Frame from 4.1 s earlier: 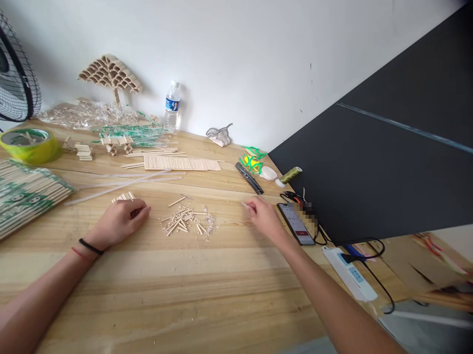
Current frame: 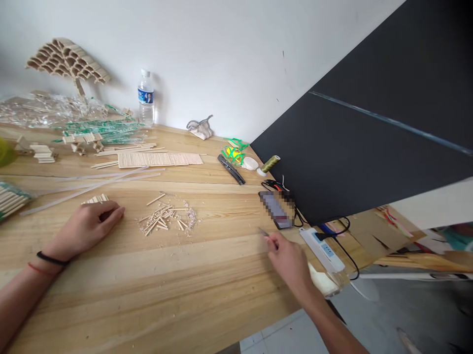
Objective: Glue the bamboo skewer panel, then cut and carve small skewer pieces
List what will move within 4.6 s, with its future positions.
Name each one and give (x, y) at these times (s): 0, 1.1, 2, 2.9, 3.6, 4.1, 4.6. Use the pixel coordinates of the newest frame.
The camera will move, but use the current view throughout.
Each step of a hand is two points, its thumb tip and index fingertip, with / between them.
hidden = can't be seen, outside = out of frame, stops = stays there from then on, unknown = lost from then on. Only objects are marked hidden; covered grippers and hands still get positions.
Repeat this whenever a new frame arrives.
slim purple-handled carving knife: (268, 237) (267, 233) (232, 292) (216, 262) (212, 269) (201, 267) (192, 259)
right hand: (265, 245)/(264, 250) (264, 239)/(264, 244) (205, 261)/(204, 273) (191, 261)/(195, 272) (187, 258)/(193, 268) (185, 265)/(197, 274) (185, 263)/(201, 268)

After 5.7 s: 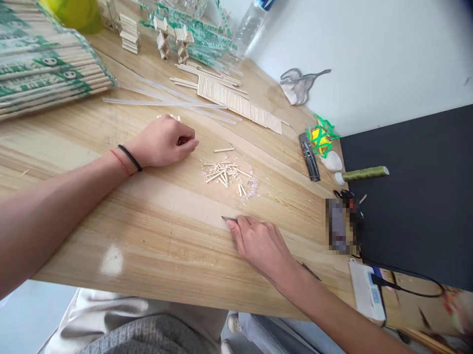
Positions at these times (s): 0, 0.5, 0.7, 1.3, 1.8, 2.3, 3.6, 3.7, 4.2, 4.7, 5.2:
slim purple-handled carving knife: (236, 221) (237, 222) (236, 218) (238, 214) (237, 213) (236, 215) (233, 214) (233, 219) (234, 213) (236, 209) (234, 216)

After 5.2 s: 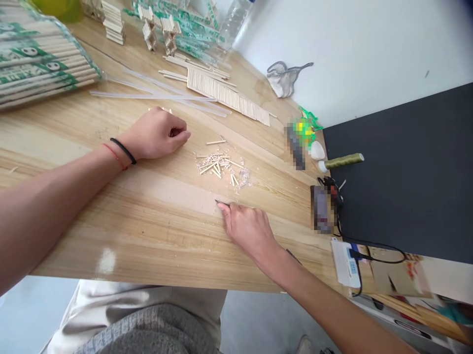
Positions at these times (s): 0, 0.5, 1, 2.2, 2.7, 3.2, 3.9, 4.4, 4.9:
slim purple-handled carving knife: (228, 206) (227, 207) (226, 202) (257, 221) (255, 221) (254, 220) (252, 219) (239, 195) (256, 206)
right hand: (220, 208)/(232, 218) (220, 207)/(231, 217) (221, 204)/(231, 216) (220, 199)/(232, 209) (216, 197)/(229, 206) (216, 199)/(228, 210) (215, 200)/(227, 208) (235, 199)/(238, 207) (257, 209)/(254, 216)

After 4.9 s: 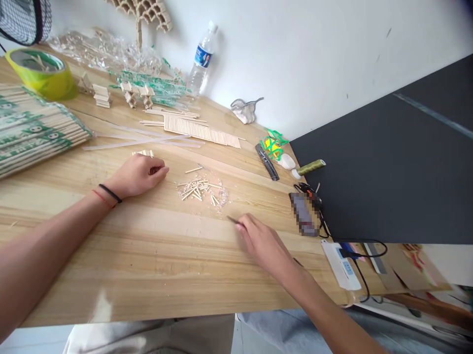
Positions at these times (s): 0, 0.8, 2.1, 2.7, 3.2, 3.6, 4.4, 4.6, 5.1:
slim purple-handled carving knife: (238, 222) (230, 226) (267, 192) (236, 188) (253, 178) (258, 206) (254, 201) (243, 208) (249, 206)
right hand: (239, 226)/(238, 233) (231, 222)/(230, 232) (260, 196)/(260, 200) (244, 188)/(244, 191) (246, 182)/(246, 186) (243, 182)/(244, 188) (237, 179)/(240, 187) (234, 181)/(237, 188) (232, 180)/(236, 187)

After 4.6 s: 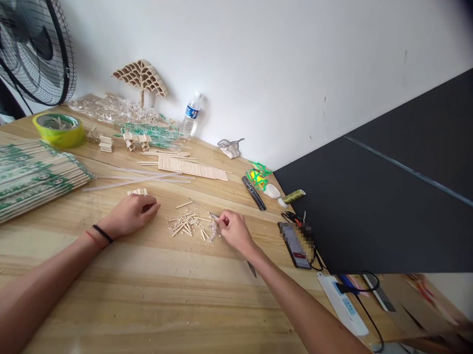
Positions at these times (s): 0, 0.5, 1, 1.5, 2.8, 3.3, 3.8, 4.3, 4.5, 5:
slim purple-handled carving knife: (234, 243) (239, 240) (235, 224) (213, 208) (220, 209) (226, 203) (240, 215) (227, 214) (242, 215) (234, 213)
right hand: (224, 214)/(227, 222) (222, 214)/(226, 221) (220, 207)/(223, 214) (216, 206)/(219, 213) (219, 210)/(219, 216) (226, 203)/(223, 209) (222, 208)/(220, 209) (215, 211)/(212, 214) (221, 207)/(218, 210) (218, 208)/(215, 212)

